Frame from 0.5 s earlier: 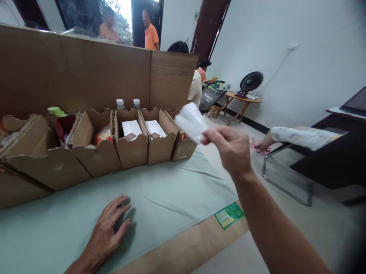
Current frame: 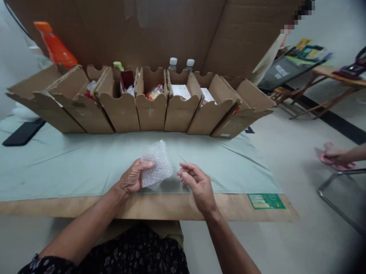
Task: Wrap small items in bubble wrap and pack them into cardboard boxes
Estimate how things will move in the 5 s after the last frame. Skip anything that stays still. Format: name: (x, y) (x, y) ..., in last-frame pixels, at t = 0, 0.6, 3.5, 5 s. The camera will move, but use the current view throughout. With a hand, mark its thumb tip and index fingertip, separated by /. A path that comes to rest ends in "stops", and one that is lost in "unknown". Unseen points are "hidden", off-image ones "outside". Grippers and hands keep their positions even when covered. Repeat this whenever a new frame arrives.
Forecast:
bubble wrap sheet: (157, 164) (165, 163) (153, 166) (153, 166)
left hand: (157, 163)/(157, 160) (143, 149)/(148, 150) (141, 155)/(144, 153) (133, 156)/(138, 148)
right hand: (179, 172)/(176, 164) (176, 151)/(178, 150) (202, 75)/(206, 75) (180, 168)/(183, 159)

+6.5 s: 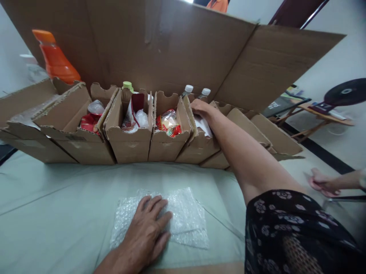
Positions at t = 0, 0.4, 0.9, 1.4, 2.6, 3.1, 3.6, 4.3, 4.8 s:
bubble wrap sheet: (201, 123) (227, 103) (155, 235) (149, 232) (170, 216) stops
bubble wrap sheet: hidden hidden hidden hidden hidden (167, 108) (136, 210) (166, 200) (169, 160)
left hand: (163, 230)/(172, 216) (166, 228)/(169, 208) (152, 221)/(150, 197) (139, 205)/(131, 170) (159, 225)/(166, 207) (160, 220)/(164, 204) (144, 203)/(147, 191) (133, 211)/(143, 189) (123, 196)/(137, 182)
right hand: (187, 88)/(188, 88) (274, 90)/(249, 109) (171, 248)/(185, 201) (173, 219)/(171, 213) (155, 127)/(156, 123) (179, 103)/(176, 104) (148, 245)/(150, 217) (180, 202)/(170, 191) (207, 169)/(156, 152)

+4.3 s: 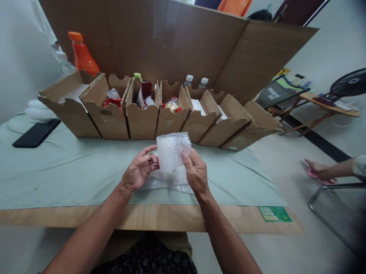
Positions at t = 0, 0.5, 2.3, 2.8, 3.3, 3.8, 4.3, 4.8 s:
bubble wrap sheet: (173, 151) (176, 112) (170, 173) (170, 173) (170, 173) hidden hidden hidden
bubble wrap sheet: (149, 100) (149, 100) hidden (155, 153) (154, 185) (169, 177) (172, 173) (172, 173)
bubble wrap sheet: (113, 94) (113, 94) (113, 94) (113, 94) (113, 94) (113, 94) (113, 94) (128, 112)
left hand: (151, 156)/(156, 149) (145, 148)/(151, 147) (177, 191)/(176, 172) (152, 165)/(153, 149) (152, 195)/(150, 177) (151, 178)/(150, 168) (167, 195)/(168, 170) (170, 189)/(168, 167)
right hand: (182, 153)/(175, 150) (193, 102)/(169, 107) unknown

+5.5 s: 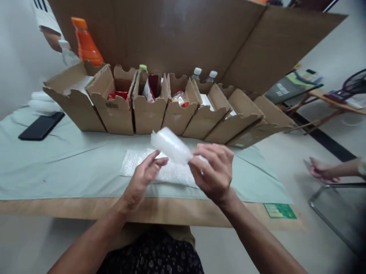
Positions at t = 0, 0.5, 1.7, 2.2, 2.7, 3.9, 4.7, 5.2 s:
bubble wrap sheet: (172, 146) (178, 178) (169, 163) (169, 163) hidden hidden hidden hidden
bubble wrap sheet: (80, 85) (80, 85) (92, 75) (116, 69) (174, 165) (192, 173) outside (45, 113)
left hand: (161, 161)/(165, 153) (173, 180)/(169, 168) (104, 83)/(100, 82) (115, 93)/(115, 90) (165, 169)/(171, 157) (173, 165)/(175, 162) outside (41, 136)/(34, 127)
right hand: (194, 158)/(190, 163) (207, 189)/(206, 176) (177, 168)/(170, 158) (176, 170)/(172, 161) (183, 176)/(178, 172) (215, 166)/(212, 160) (209, 160)/(208, 158) (206, 161)/(205, 158)

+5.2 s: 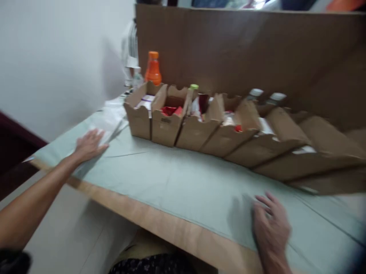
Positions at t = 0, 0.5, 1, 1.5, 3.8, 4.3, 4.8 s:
bubble wrap sheet: (110, 122) hidden hidden hidden (96, 131) (92, 134) (85, 138)
cardboard box with red snack packets: (340, 171) (340, 171) outside outside (254, 164) stops
left hand: (104, 139)/(100, 131) (160, 181)/(164, 167) (177, 196)/(178, 179) (182, 195)/(180, 180) (98, 139)/(95, 135) (94, 134)/(89, 131) (83, 135)/(82, 136)
right hand: (254, 202)/(251, 197) (250, 212)/(242, 203) outside (301, 178)/(295, 182) unknown

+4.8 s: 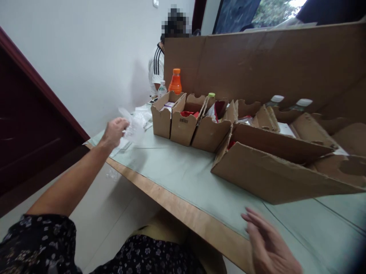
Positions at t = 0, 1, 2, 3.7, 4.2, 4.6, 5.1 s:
bubble wrap sheet: (130, 128) (211, 195) (231, 207) (220, 214) (204, 203) (196, 192) (192, 187)
left hand: (130, 125)/(129, 126) (222, 224)/(207, 190) (187, 174)/(180, 159) unknown

